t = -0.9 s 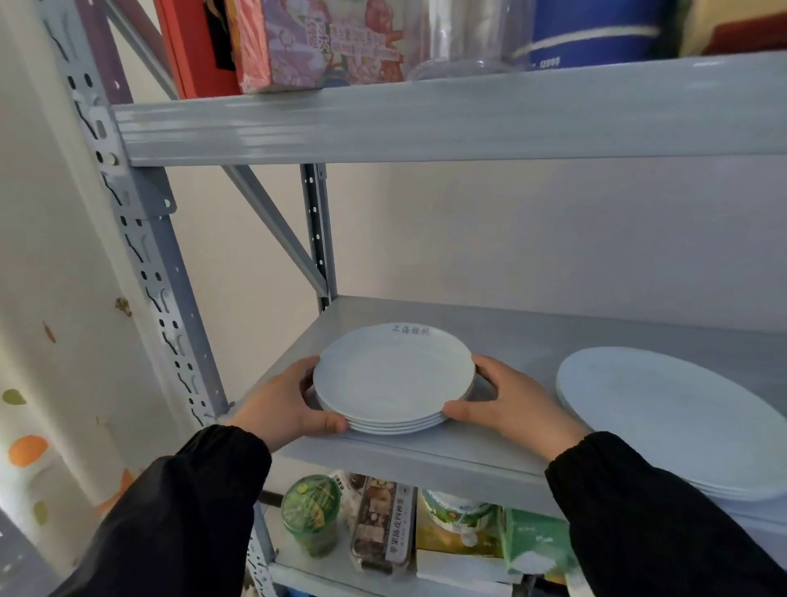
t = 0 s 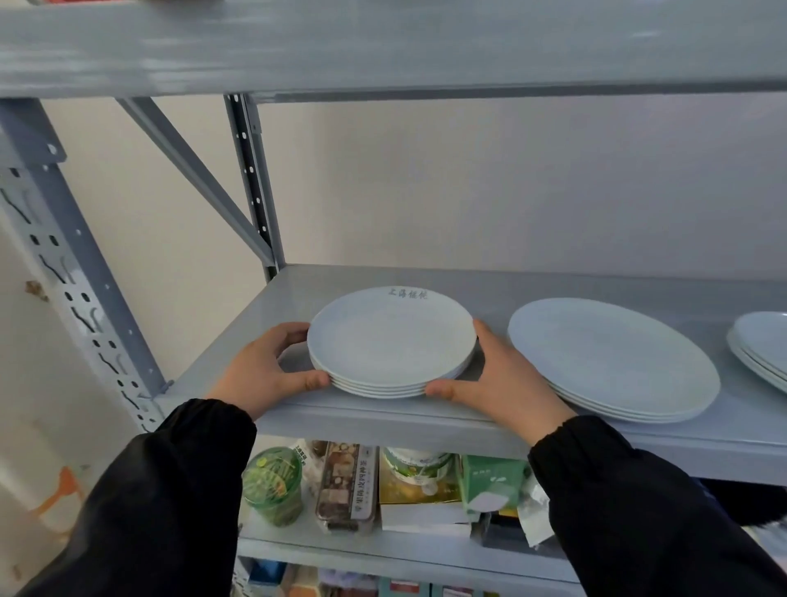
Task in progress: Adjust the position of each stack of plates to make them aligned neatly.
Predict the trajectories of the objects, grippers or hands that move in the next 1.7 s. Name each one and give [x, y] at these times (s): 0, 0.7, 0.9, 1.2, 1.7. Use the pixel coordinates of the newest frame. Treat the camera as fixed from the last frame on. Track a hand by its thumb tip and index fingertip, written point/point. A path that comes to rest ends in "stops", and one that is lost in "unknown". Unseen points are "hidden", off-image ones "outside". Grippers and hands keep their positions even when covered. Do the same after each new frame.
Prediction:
left hand: [334, 376]/[316, 327] [336, 384]/[324, 324] [335, 382]/[323, 323] stops
right hand: [425, 389]/[449, 317] [435, 386]/[448, 315] stops

